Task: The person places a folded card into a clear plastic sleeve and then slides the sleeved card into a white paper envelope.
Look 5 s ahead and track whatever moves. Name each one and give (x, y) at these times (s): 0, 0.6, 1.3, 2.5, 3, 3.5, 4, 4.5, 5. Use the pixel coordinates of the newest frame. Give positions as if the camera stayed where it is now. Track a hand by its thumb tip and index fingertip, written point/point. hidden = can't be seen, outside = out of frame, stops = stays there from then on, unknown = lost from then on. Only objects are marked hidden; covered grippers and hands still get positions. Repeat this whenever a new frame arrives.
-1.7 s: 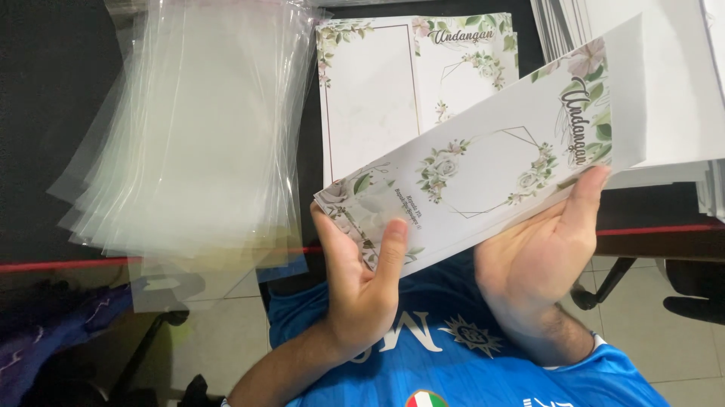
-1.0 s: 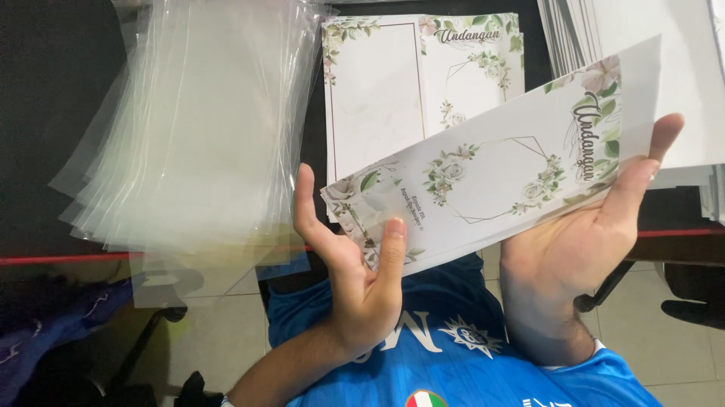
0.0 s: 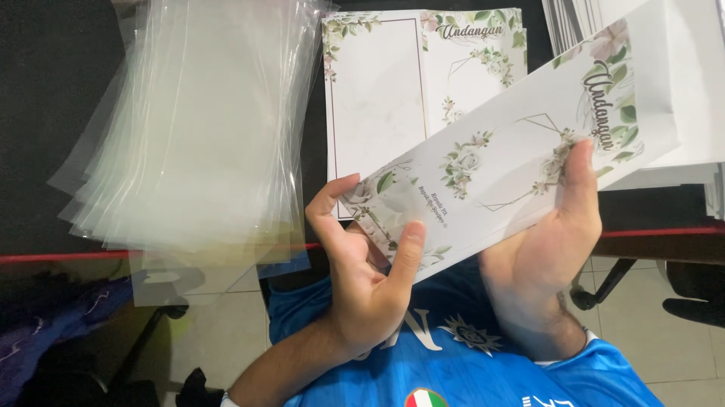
folded floral invitation card with white insert: (501, 161) (504, 133) (494, 137) (480, 143) (522, 133) (513, 138) (508, 130) (500, 131) (504, 140)
clear plastic sleeve: (221, 124) (221, 124) (221, 124) (220, 150) (410, 171) (383, 192) (358, 174) (372, 147) (419, 153)
left hand: (413, 229)/(359, 185) (412, 232)/(370, 183) (391, 275)/(405, 253) (122, 181)/(137, 167) (379, 256)/(382, 252) (302, 247)/(327, 232) (332, 277)/(309, 233) (362, 210)/(368, 171) (387, 164)/(391, 215)
right hand: (588, 148)/(568, 92) (481, 165)/(503, 109) (541, 147)/(539, 140) (510, 141)/(508, 170) (554, 132)/(546, 85) (562, 150)/(554, 93) (516, 177)/(539, 94) (499, 177)/(526, 107) (517, 175)/(537, 104)

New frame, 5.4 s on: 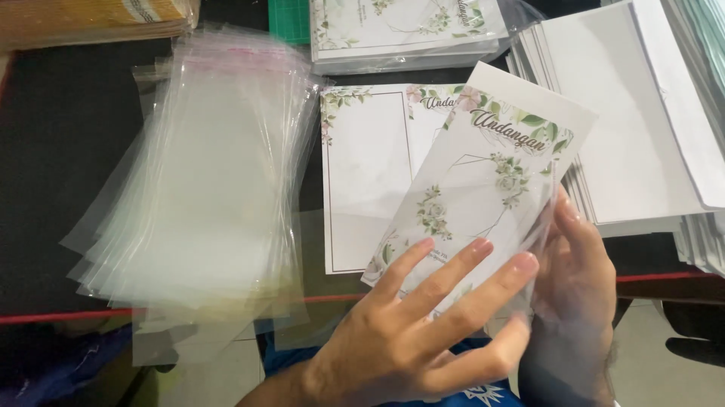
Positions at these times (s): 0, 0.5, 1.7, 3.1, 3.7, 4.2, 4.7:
folded floral invitation card with white insert: (478, 192) (484, 190) (478, 193) (480, 200) (498, 189) (574, 167) (553, 164)
clear plastic sleeve: (459, 237) (457, 252) (453, 255) (413, 267) (382, 283) (361, 272) (147, 189)
left hand: (519, 324)/(516, 331) (473, 275)/(474, 244) (438, 283)/(421, 207) (439, 228)/(438, 197) (411, 240)/(405, 225) (390, 241)/(380, 208) outside/(6, 318)
right hand: (558, 200)/(513, 163) (536, 217)/(511, 163) (516, 220)/(497, 164) (517, 226)/(505, 164) (538, 209)/(530, 152) (623, 180)/(631, 132) (597, 183)/(617, 122)

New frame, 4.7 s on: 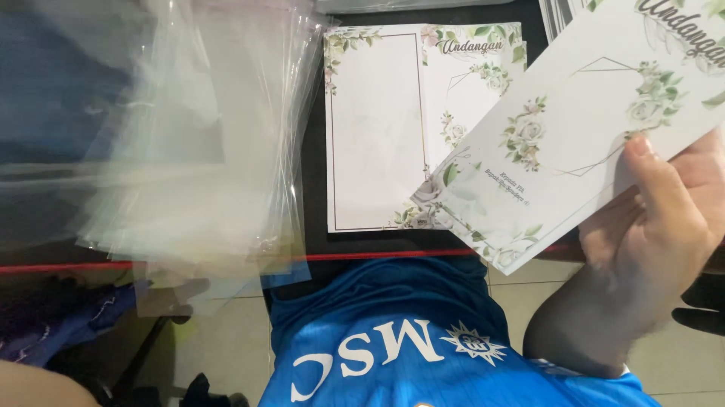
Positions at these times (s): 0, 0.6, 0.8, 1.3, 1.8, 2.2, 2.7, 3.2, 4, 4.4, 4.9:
folded floral invitation card with white insert: (589, 119) (575, 135) (577, 131) (562, 123) (549, 118) (537, 128) (503, 127) (498, 133) (437, 171) (415, 173) (400, 178)
clear plastic sleeve: (147, 147) (298, 177) (304, 189) (316, 188) (330, 190) (334, 183) (311, 184) (295, 180) (285, 199) (301, 195) (313, 195)
left hand: (8, 267)/(18, 272) (371, 200)/(377, 199) (378, 207)/(383, 205) (401, 215)/(406, 212) (425, 221)/(429, 216) (435, 221)/(440, 216) (403, 206)/(409, 204) (398, 203)/(403, 198) (389, 244)/(397, 237) (417, 239)/(419, 226) (430, 245)/(430, 238)
right hand: (641, 141)/(674, 67) (606, 175)/(610, 126) (637, 171)/(622, 125) (594, 151)/(605, 116) (570, 160)/(623, 84) (551, 174)/(617, 107) (573, 164)/(556, 122) (549, 186)/(550, 164) (550, 176)/(517, 139) (513, 184)/(499, 175) (496, 188)/(481, 152)

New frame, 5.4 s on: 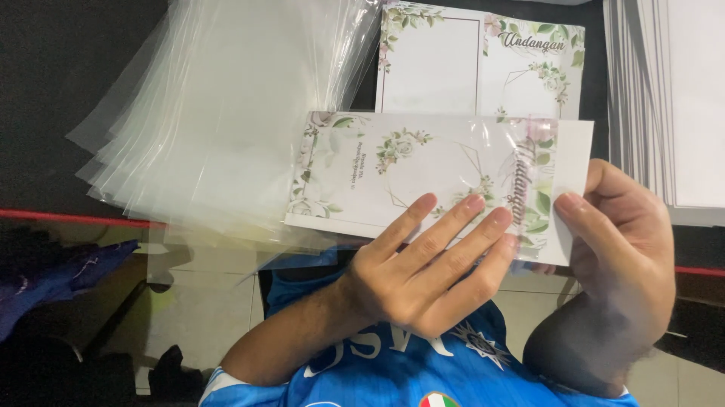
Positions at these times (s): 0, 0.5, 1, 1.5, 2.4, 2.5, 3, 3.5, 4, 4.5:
folded floral invitation card with white insert: (436, 181) (411, 181) (400, 183) (380, 178) (353, 183) (355, 180) (366, 178) (397, 176) (433, 195) (450, 109)
clear plastic sleeve: (397, 181) (399, 182) (400, 183) (399, 184) (390, 188) (389, 186) (397, 188) (437, 189) (472, 200) (495, 113)
left hand: (509, 251)/(510, 243) (509, 262)/(514, 248) (507, 262)/(513, 247) (518, 263)/(520, 252) (524, 280)/(535, 262) (526, 281)/(533, 265) (524, 295)/(545, 292) (379, 234)/(375, 233) (450, 183)/(443, 219) (440, 104)/(449, 128)
right hand: (564, 200)/(554, 207) (561, 218)/(559, 165) (541, 242)/(550, 177) (520, 239)/(526, 176) (517, 235)/(501, 185) (518, 234)/(502, 183) (537, 238)/(515, 212) (571, 236)/(540, 185) (527, 224)/(585, 174) (618, 176)/outside

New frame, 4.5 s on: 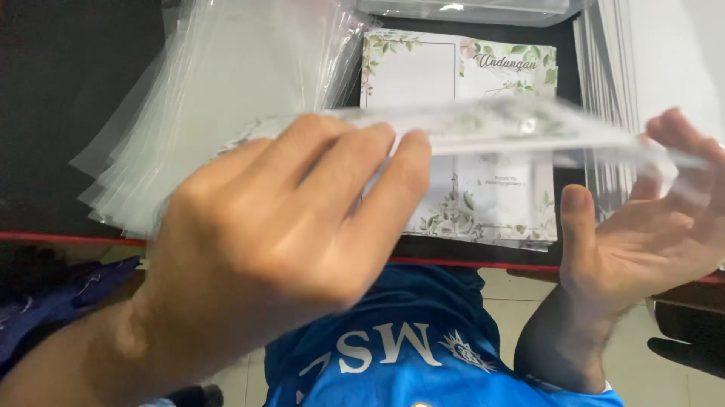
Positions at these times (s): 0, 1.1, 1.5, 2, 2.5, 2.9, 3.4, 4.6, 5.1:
folded floral invitation card with white insert: (419, 127) outside outside outside outside stops
clear plastic sleeve: (459, 130) outside outside outside outside stops
left hand: (389, 127)/(401, 148) outside outside outside outside outside (476, 188)/(493, 118) (458, 201)/(456, 191) (488, 273)/(461, 191)
right hand: (576, 186)/(691, 146) (508, 186)/(503, 169) (500, 216)/(483, 211) (499, 207)/(480, 200) (493, 197)/(483, 189) (510, 171)/(496, 159) (494, 182)/(498, 146) (436, 106)/(455, 29) (473, 156)/(465, 89)

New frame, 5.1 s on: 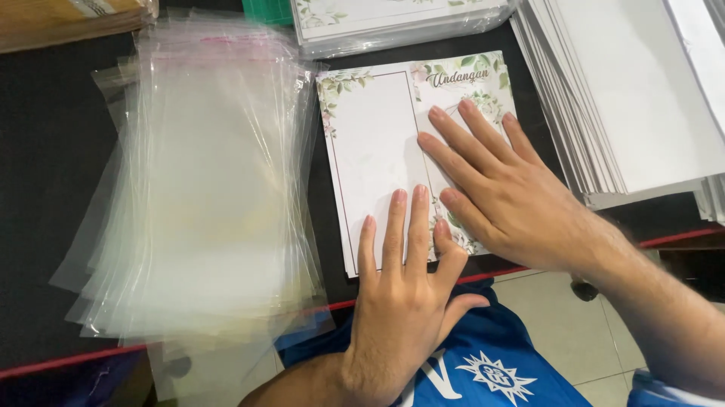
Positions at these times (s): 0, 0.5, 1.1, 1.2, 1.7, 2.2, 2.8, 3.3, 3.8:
floral invitation card: (421, 164) (421, 164) (421, 164) (421, 164) (421, 164) (421, 164) (419, 180) (418, 175) (433, 193)
white paper envelope: (646, 81) (646, 81) (646, 81) (646, 81) (646, 81) (640, 82) (609, 85) (578, 105) (598, 102)
left hand: (489, 299)/(442, 232) (493, 302)/(449, 231) (510, 310)/(460, 231) (511, 305)/(459, 232) (515, 289)/(469, 216) (500, 282)/(464, 214) (482, 283)/(439, 236) (483, 249)/(430, 176) (442, 275)/(483, 209)
right hand: (445, 197)/(421, 132) (485, 278)/(462, 212) (688, 170)/outside (695, 159)/outside (651, 169)/outside (645, 163)/outside (695, 144)/outside (653, 178)/(670, 198) (672, 187)/(700, 205)

